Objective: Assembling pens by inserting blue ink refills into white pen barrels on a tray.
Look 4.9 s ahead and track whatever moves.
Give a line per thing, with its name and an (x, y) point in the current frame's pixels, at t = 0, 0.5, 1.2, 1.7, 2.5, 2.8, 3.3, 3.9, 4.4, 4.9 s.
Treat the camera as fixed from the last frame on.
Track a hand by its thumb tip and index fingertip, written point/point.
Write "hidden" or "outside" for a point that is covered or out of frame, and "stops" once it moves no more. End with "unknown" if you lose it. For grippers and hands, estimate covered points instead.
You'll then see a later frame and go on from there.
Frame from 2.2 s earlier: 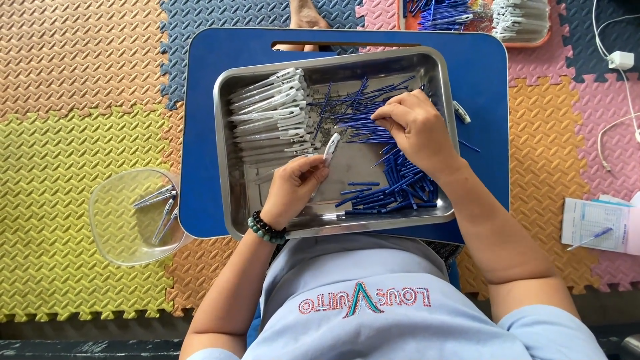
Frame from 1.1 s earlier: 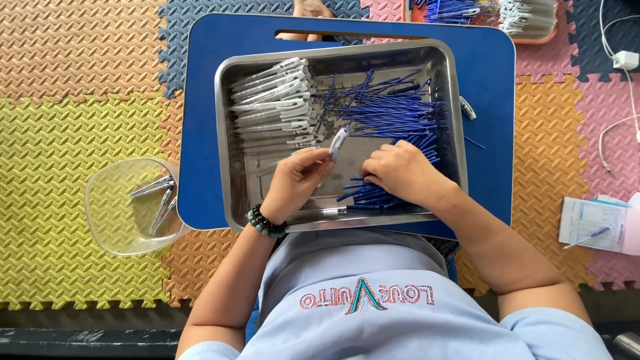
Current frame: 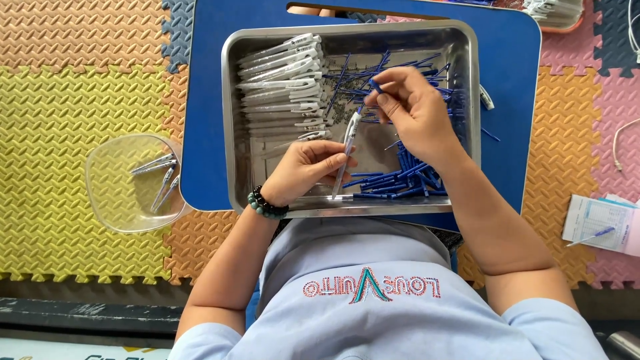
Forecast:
white pen barrel: (347, 146) (350, 157) (357, 152) (358, 149) (357, 142) (357, 139) (360, 139) (311, 118) (256, 174) (200, 232)
blue ink refill: (361, 108) (401, 88) (407, 93) (386, 113) hidden hidden hidden hidden hidden hidden
short blue pen plunger: (375, 86) (453, 50) (461, 58) (415, 92) (392, 116) (386, 116) (383, 124) hidden hidden hidden
left hand: (344, 158)/(352, 150) (349, 165)/(351, 164) (349, 163)/(356, 160) (349, 165)/(352, 154) (346, 157)/(349, 146) (345, 152)/(348, 140) (342, 149)/(347, 141) (292, 139)/(300, 130) (141, 165)/(130, 158) (290, 149)/(294, 137)
right hand: (379, 94)/(376, 81) (440, 53)/(438, 54) (446, 57)/(446, 63) (398, 92)/(396, 94) (386, 121)/(385, 98) (398, 104)/(397, 98) (386, 119)/(385, 116) (374, 134)/(377, 127) (370, 166)/(370, 163) (374, 142)/(370, 138)

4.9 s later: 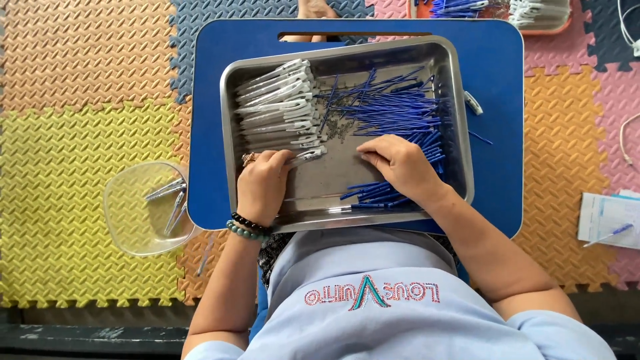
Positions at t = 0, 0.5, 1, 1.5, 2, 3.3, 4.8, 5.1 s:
white pen barrel: (305, 156) (349, 156) (349, 156) (339, 154) (336, 148) (336, 149) (337, 152) (332, 147)
pile of short blue pen plungers: (392, 187) (392, 187) (392, 187) (392, 187) (392, 187) (392, 187) (397, 178) (357, 160)
left hand: (286, 167)/(289, 155) (341, 173)/(342, 160) (338, 173)/(340, 157) (337, 169)/(336, 150) (331, 163)/(331, 149) (331, 164)/(330, 150) (333, 164)/(333, 151) (329, 161)/(329, 147)
right hand: (363, 154)/(359, 151) (368, 136)/(372, 129) (370, 141)/(370, 134) (395, 119)/(398, 117) (397, 110)/(396, 112) (406, 104)/(403, 103) (415, 203)/(407, 166) (382, 157)/(380, 116)

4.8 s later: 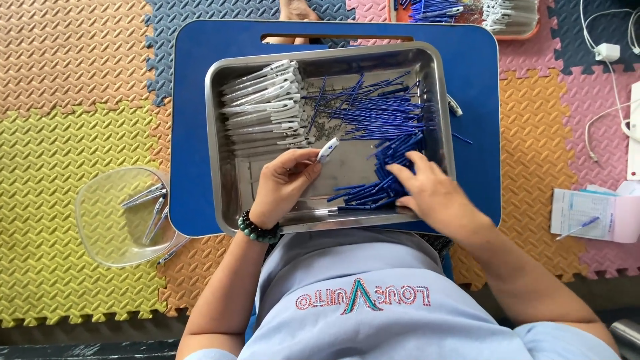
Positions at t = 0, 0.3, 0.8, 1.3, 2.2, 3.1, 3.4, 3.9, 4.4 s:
white pen barrel: (325, 153) (320, 148) (319, 145) (328, 156) (333, 158) (335, 159) (335, 159) (252, 135) hidden
pile of short blue pen plungers: (385, 178) (346, 161) (334, 154) stops
left hand: (321, 166)/(321, 152) (317, 162)/(317, 148) (317, 161)/(314, 146) (323, 167)/(323, 153) (325, 172)/(326, 157) (326, 173)/(327, 160) (326, 173)/(327, 160) (248, 155)/(247, 143) (115, 197)/(105, 188)
right hand: (401, 202)/(393, 167) (369, 158)/(366, 118) (351, 179)/(355, 176) (364, 145)/(361, 141) (364, 133)/(362, 125) (349, 146)/(348, 142) (349, 147)/(349, 143) (355, 122)/(354, 111) (327, 127)/(325, 130)

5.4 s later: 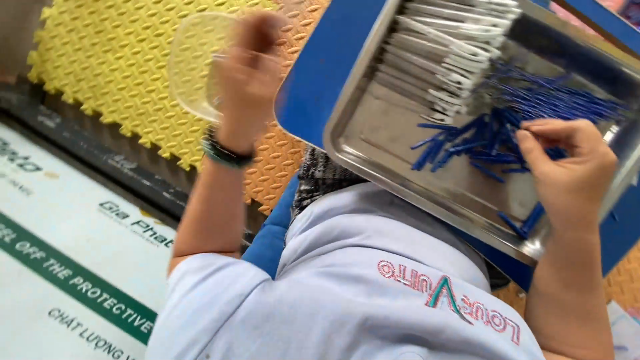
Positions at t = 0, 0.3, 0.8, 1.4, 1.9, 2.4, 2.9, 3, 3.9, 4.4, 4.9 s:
white pen barrel: hidden hidden hidden hidden hidden (472, 156) (482, 182) (483, 183) (451, 157) (452, 158) (443, 162)
clear plastic container: (215, 66) (215, 66) (215, 66) (236, 94) (261, 122) stops
left hand: (273, 52)/(274, 18) (257, 142)/(256, 134) (279, 155)/(275, 155) (269, 131)/(269, 135) (243, 88)/(244, 102) (462, 167)/(481, 149) (466, 187)/(489, 171) (468, 188)/(491, 171) (437, 168)/(452, 153) (441, 168)/(455, 153) (437, 163)/(451, 146)
right hand: (522, 128)/(534, 134) (510, 133)/(514, 135) (505, 153)/(510, 151) (530, 153)/(536, 149) (531, 157)/(535, 148) (540, 168)/(563, 162) (519, 179)/(530, 175) (514, 181)/(524, 177) (486, 199)/(495, 197) (504, 181)/(510, 186) (514, 183)/(518, 182)

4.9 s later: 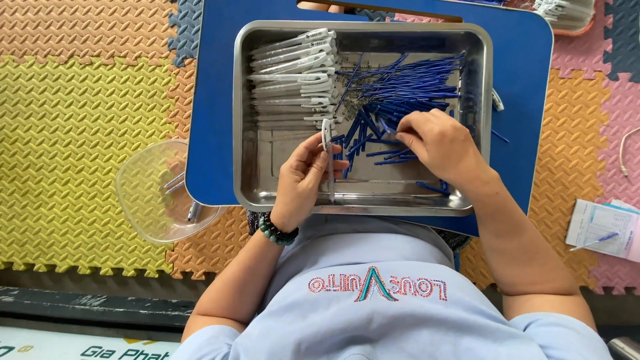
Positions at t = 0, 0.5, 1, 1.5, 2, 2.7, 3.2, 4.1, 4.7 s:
white pen barrel: (328, 150) (342, 150) (356, 160) (347, 151) (353, 155) (355, 157) (357, 157) (311, 137) hidden
blue ink refill: (389, 129) (375, 134) (391, 131) hidden hidden hidden hidden hidden hidden
left hand: (322, 154)/(327, 132) (334, 161)/(342, 141) (341, 169)/(353, 151) (337, 162)/(347, 144) (338, 166)/(349, 149) (341, 169)/(350, 154) (343, 169)/(351, 157) (308, 157)/(308, 140) (135, 161)/(125, 149)
right hand: (399, 135)/(401, 133) (394, 130)/(390, 128) (385, 131)/(378, 136) (399, 162)/(403, 156) (397, 141)/(394, 137) (389, 131)/(391, 129) (375, 143)/(377, 144) (392, 115)/(390, 110) (382, 108)/(385, 111)

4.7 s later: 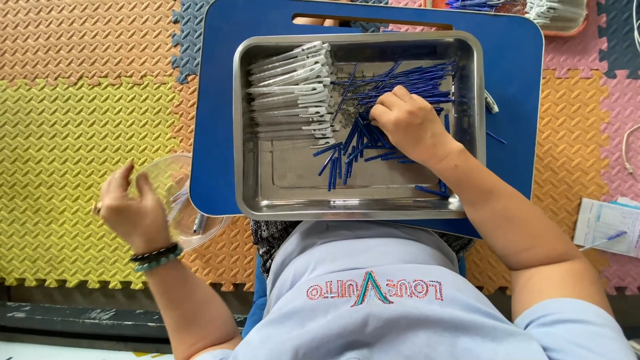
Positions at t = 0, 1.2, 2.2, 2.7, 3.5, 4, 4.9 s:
blue ink refill: hidden hidden (415, 110) (392, 141) hidden hidden hidden
left hand: (140, 174)/(131, 163) (331, 179)/(338, 170) (329, 176)/(336, 164) (330, 175)/(336, 164) (334, 178)/(342, 168) stops
right hand: (377, 114)/(380, 117) (371, 148)/(371, 149) (444, 113)/(448, 111) (423, 133)/(425, 135) (415, 154)/(415, 147) (393, 153)/(391, 151) (385, 151)/(385, 147)

